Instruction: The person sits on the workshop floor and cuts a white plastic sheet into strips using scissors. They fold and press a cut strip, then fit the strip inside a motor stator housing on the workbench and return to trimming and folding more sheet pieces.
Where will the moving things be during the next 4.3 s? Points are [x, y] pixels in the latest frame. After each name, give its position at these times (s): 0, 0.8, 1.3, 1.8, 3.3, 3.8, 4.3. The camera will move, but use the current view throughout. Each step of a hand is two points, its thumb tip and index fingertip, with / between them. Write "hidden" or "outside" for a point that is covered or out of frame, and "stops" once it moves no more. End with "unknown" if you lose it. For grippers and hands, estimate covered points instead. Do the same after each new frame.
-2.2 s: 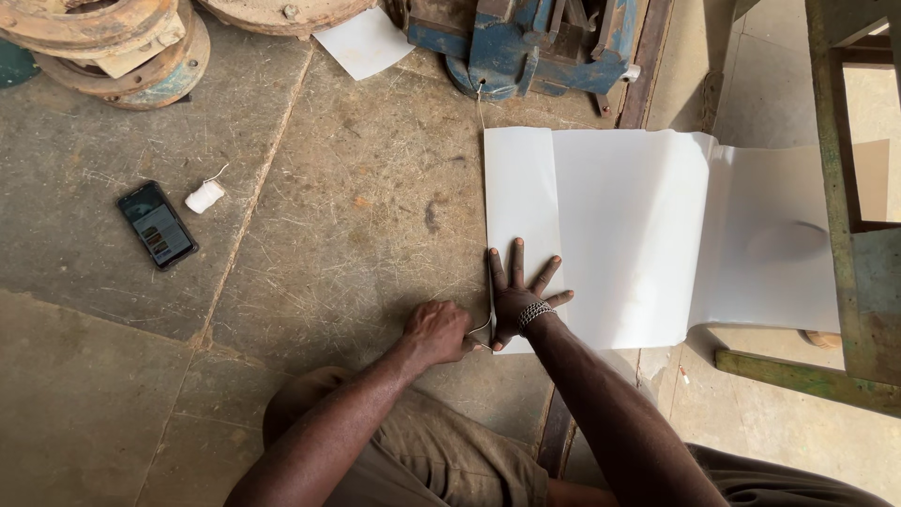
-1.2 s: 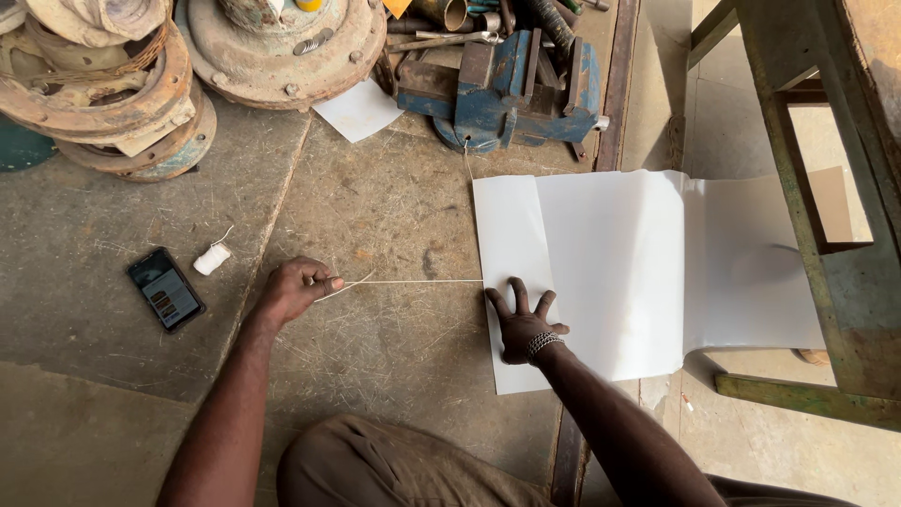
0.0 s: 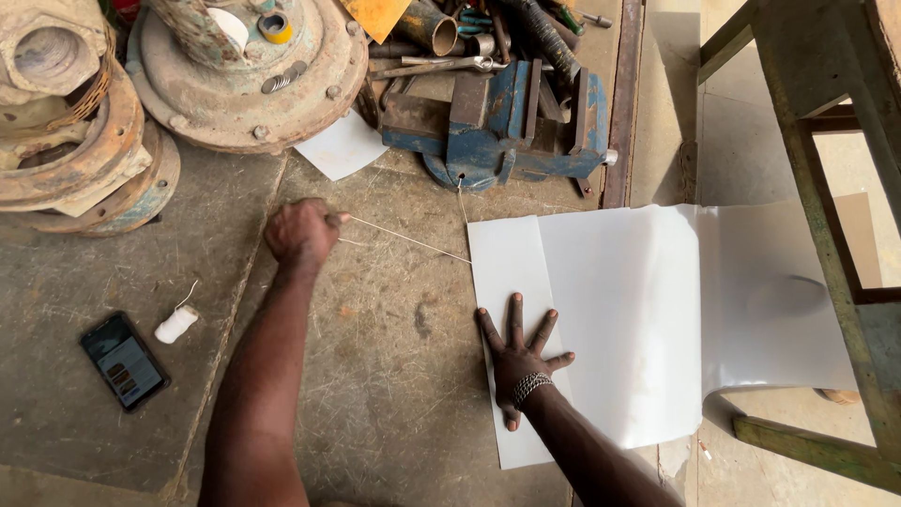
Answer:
length of white string: [408, 239] [331, 190] [264, 208] stops
white plastic strip: [512, 317] [508, 317] [516, 319] [505, 310] [525, 289] [543, 289] [548, 287]
large white plastic sheet: [676, 313] [676, 313] [676, 313] [676, 313] [742, 349] [776, 371] [820, 409]
left hand: [337, 218]/[325, 223] [264, 179]/[265, 195] [278, 219]/[250, 187] [424, 451]/[394, 389] unknown
right hand: [509, 426]/[480, 309] [510, 424]/[478, 309] [515, 418]/[482, 303] [503, 404]/[471, 295] [500, 368]/[530, 313] [539, 357]/[594, 292] [569, 314]/[562, 288]

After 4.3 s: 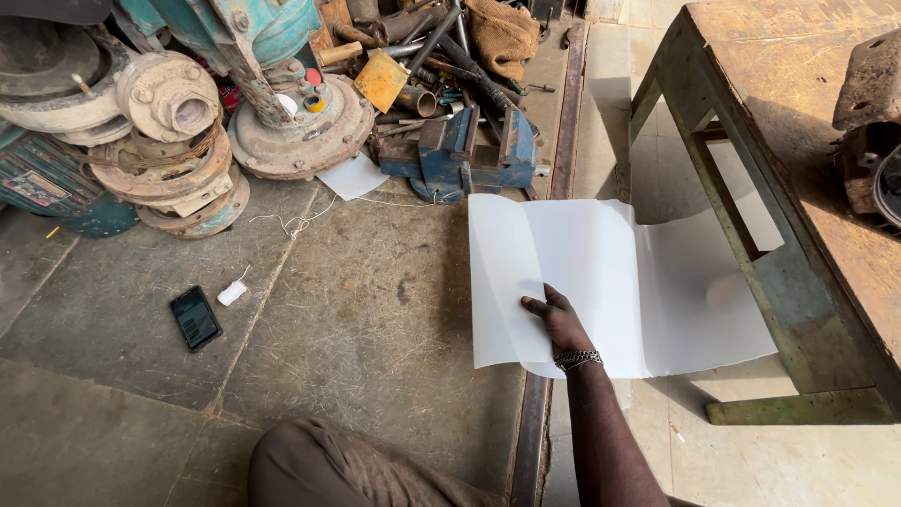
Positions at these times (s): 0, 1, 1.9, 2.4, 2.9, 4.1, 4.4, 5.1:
white plastic strip: [508, 282] [498, 277] [508, 257] [506, 321] [528, 307] [528, 310] [513, 284] [523, 271]
small yellowed insulation piece: hidden [453, 329] [340, 292] [406, 290] [445, 310] [459, 333] [465, 320] [453, 320]
right hand: [522, 300]/[524, 286] [501, 292]/[503, 276] [513, 272]/[521, 270] [509, 310]/[516, 283] [440, 312]/[445, 309] [456, 349]/[466, 335] [463, 328]/[465, 321] [452, 322]/[468, 314]

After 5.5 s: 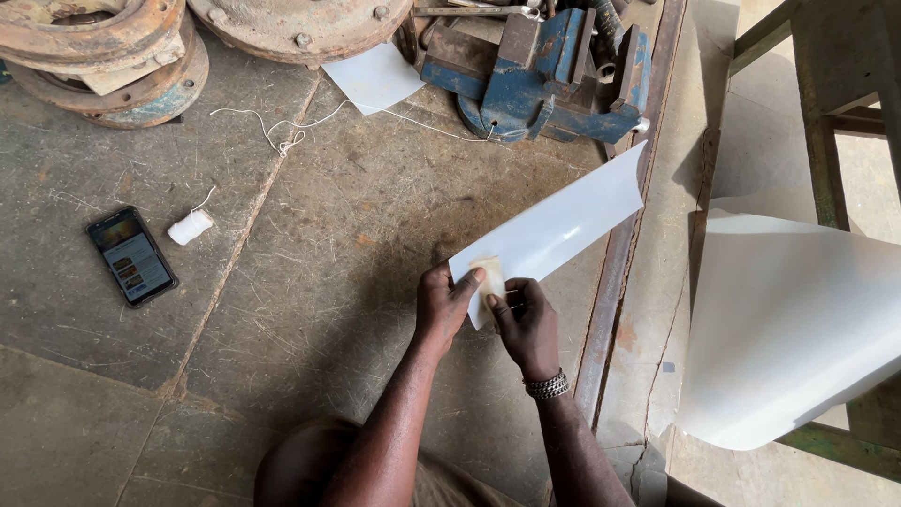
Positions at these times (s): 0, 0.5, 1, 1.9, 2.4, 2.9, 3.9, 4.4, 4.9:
white plastic strip: [555, 235] [526, 194] [550, 232] [469, 281] [317, 218] [249, 253] [236, 301] [260, 303] [260, 310]
small yellowed insulation piece: [489, 282] [522, 282] [527, 289] [536, 305] stops
left hand: [474, 270]/[474, 265] [463, 262]/[454, 250] [484, 309]/[505, 292] [449, 265]/[432, 240] [461, 272]/[444, 253] [434, 272]/[434, 267] [434, 299]/[436, 293] [439, 302]/[441, 293] [449, 310]/[441, 291]
right hand: [493, 297]/[509, 291] [539, 286]/[538, 268] [549, 311]/[556, 280] outside outside/[652, 495] outside [512, 482]/[507, 440] [514, 479]/[509, 438] [517, 474]/[518, 426]

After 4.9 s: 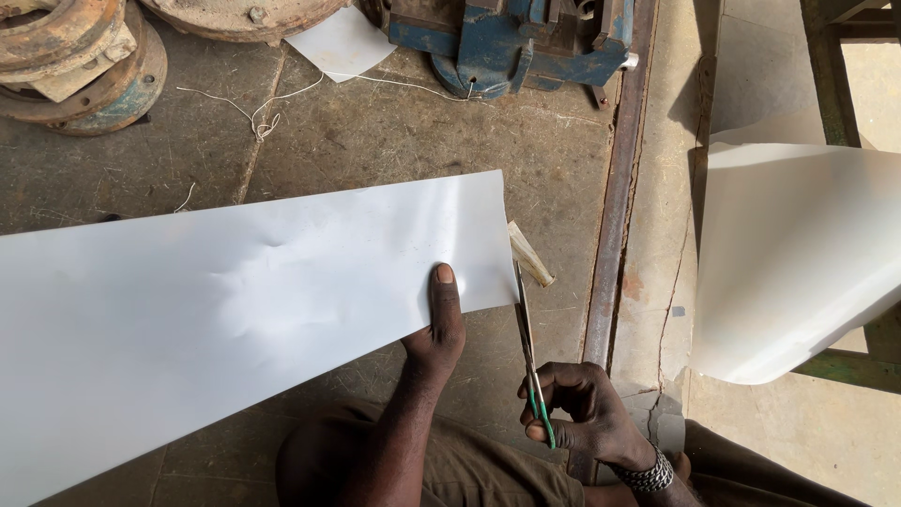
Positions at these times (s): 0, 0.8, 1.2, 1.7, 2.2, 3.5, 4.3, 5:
white plastic strip: [253, 303] [266, 294] [286, 300] [286, 316] [282, 316] [293, 316] [317, 200] [496, 197]
green-handled scissors: [532, 366] [536, 360] [545, 354] [548, 347] [542, 340] [557, 328] [461, 383] [463, 389]
left hand: [447, 280]/[437, 262] [456, 283]/[443, 262] [476, 297]/[476, 285] [481, 302]/[477, 285] [479, 303]/[472, 283] [497, 318]/[488, 297] [442, 271]/[417, 233] [449, 266]/[457, 224]
right hand: [533, 432]/[529, 386] [532, 426]/[527, 392] [535, 419]/[531, 385] [538, 411]/[536, 381] [532, 401]/[534, 375] [544, 372]/[552, 359] [502, 417]/[486, 409] [554, 282]/[550, 262]

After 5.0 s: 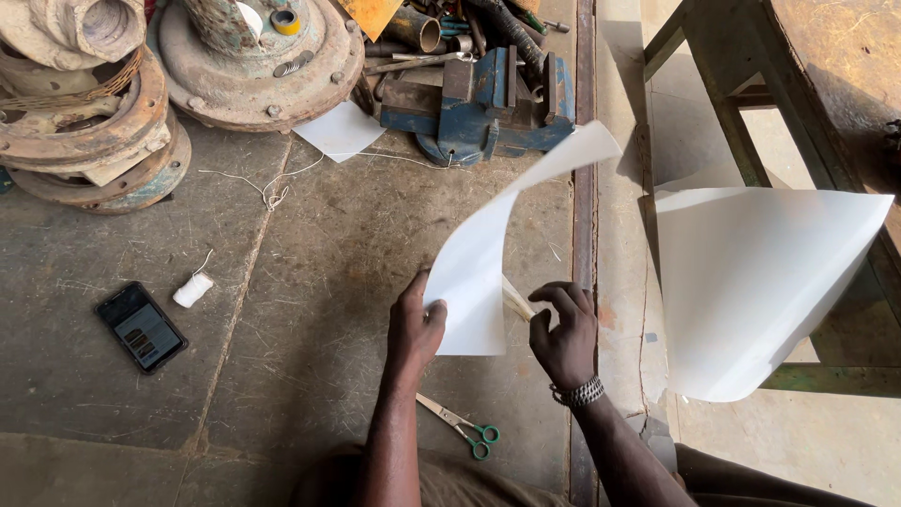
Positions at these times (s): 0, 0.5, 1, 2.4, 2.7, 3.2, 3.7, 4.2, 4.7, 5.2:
white plastic strip: [479, 246] [487, 212] [544, 278] [533, 265] [523, 260] [538, 249] [530, 256] [588, 238] [583, 232] [589, 228]
small yellowed insulation piece: [518, 300] [582, 268] [479, 320] [485, 321] [485, 309] [478, 297] [478, 297] [478, 308] stops
left hand: [442, 310]/[446, 273] [453, 300]/[450, 270] [462, 309]/[447, 306] [487, 298]/[479, 283] [483, 290]/[479, 271] [485, 288]/[482, 280] stops
right hand: [537, 318]/[531, 300] [571, 295]/[579, 285] [484, 343]/[490, 319] [499, 349]/[507, 327] [508, 335]/[504, 319] [507, 328]/[502, 313] [500, 327]/[501, 315] [504, 323]/[490, 326] [502, 325]/[494, 321] [500, 327]/[498, 320]

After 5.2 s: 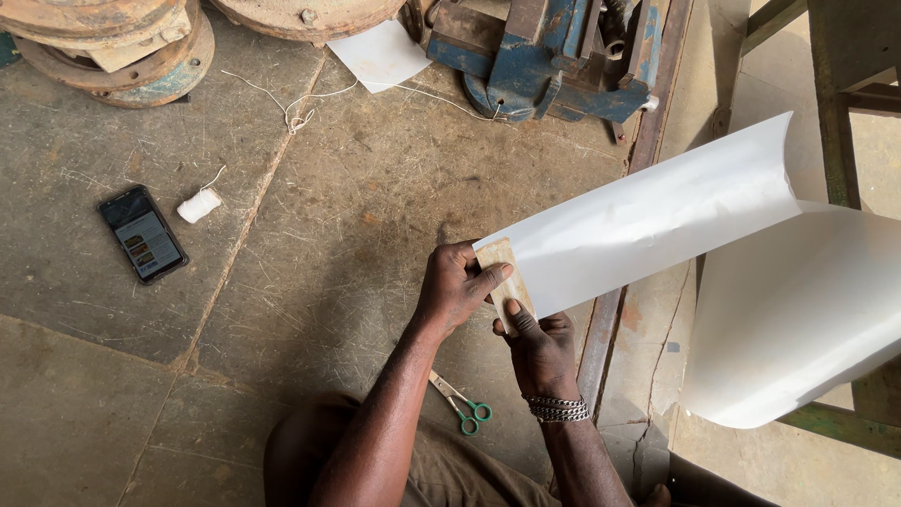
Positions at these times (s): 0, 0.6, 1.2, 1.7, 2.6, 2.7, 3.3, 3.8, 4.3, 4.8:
white plastic strip: [641, 218] [634, 218] [630, 216] [630, 215] [632, 217] [633, 216] [573, 208] [573, 229] [559, 217] [541, 201]
small yellowed insulation piece: [505, 283] [504, 282] [504, 282] [504, 282] [503, 281] [503, 281] [492, 273] [506, 269] [488, 252] [479, 235]
left hand: [508, 266]/[509, 257] [508, 265]/[506, 256] [508, 267]/[507, 259] [508, 266]/[506, 261] [507, 267]/[506, 259] [508, 273]/[508, 264] [503, 277]/[499, 272] [518, 292]/[516, 284] [496, 268]/[491, 273] [494, 247]/[486, 260]
right hand: [516, 305]/[515, 297] [518, 305]/[512, 300] [518, 304]/[513, 302] [518, 304]/[514, 300] [513, 308]/[510, 300] [514, 308]/[512, 300] [519, 311]/[522, 311] [531, 306]/[527, 306] [508, 300]/[508, 300] [488, 428]/[486, 407]

